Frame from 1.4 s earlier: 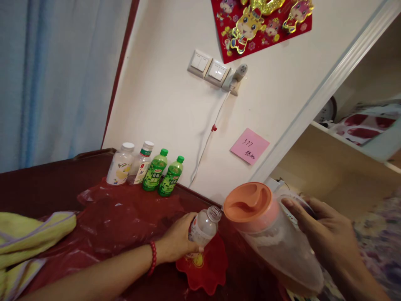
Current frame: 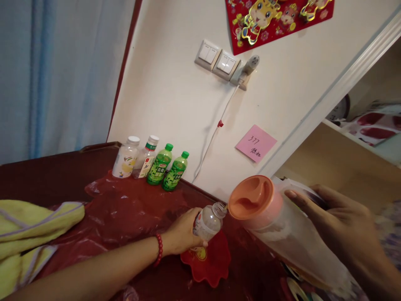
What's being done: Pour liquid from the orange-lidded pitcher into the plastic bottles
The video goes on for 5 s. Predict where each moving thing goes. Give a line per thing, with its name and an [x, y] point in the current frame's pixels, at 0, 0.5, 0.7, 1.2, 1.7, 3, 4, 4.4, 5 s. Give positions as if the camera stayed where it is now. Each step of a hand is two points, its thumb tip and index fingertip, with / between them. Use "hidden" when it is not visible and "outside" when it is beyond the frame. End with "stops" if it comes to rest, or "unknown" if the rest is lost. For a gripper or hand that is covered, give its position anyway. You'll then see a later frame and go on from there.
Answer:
orange-lidded pitcher: hidden [290, 234] [290, 234] [290, 234] hidden [279, 280] [293, 291] stops
white bottle cap: hidden hidden hidden hidden hidden hidden outside [197, 282] [222, 209]
left hand: [203, 246]/[206, 218] [204, 244]/[207, 218] [204, 246]/[207, 217] [204, 245]/[207, 218] [204, 245]/[207, 217] [207, 238]/[208, 213] [210, 240]/[209, 213] [208, 241]/[208, 215] [206, 244]/[208, 218]

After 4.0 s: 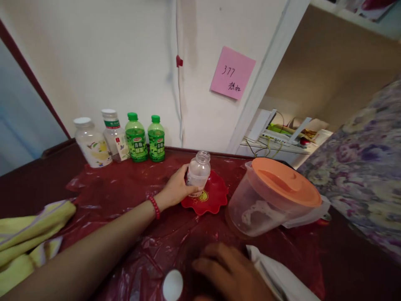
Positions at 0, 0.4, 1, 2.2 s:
white bottle cap: [172, 285] [186, 221] [198, 159] [196, 159]

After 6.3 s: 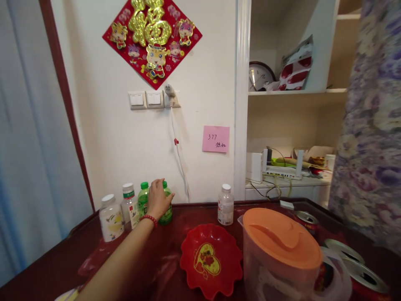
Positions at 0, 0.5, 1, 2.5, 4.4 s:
green plastic bottle: [165, 206] [169, 204] [171, 206] [181, 234] [201, 235]
green bottle cap: [165, 184] [170, 190] [180, 186] [203, 236] hidden
left hand: [172, 191]/[165, 179] [173, 205]/[168, 189] [179, 210]/[174, 185] [176, 241]/[198, 214] [207, 236]/[200, 208]

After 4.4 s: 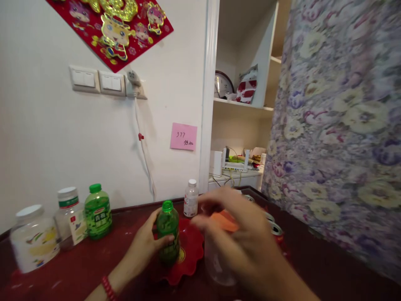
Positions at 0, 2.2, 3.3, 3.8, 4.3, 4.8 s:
orange-lidded pitcher: [221, 249] [211, 204] hidden hidden [211, 198] [210, 197]
left hand: [174, 231]/[167, 207] [173, 244]/[170, 210] [174, 243]/[170, 211] stops
right hand: [197, 221]/[195, 212] [203, 161]/[222, 173] unknown

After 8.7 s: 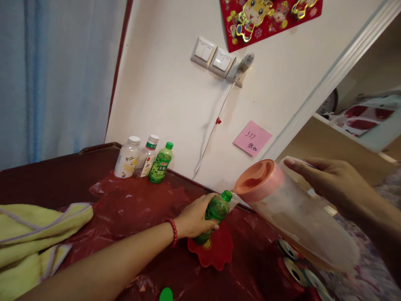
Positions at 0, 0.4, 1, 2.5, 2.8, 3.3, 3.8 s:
orange-lidded pitcher: [295, 216] [295, 215] [295, 215] hidden [282, 273] [266, 269] [314, 284]
left hand: [218, 228]/[221, 197] [218, 228]/[221, 197] [218, 228]/[222, 197] [217, 224]/[221, 194] [217, 221]/[222, 193] [228, 220]/[222, 194] [227, 222]/[221, 194]

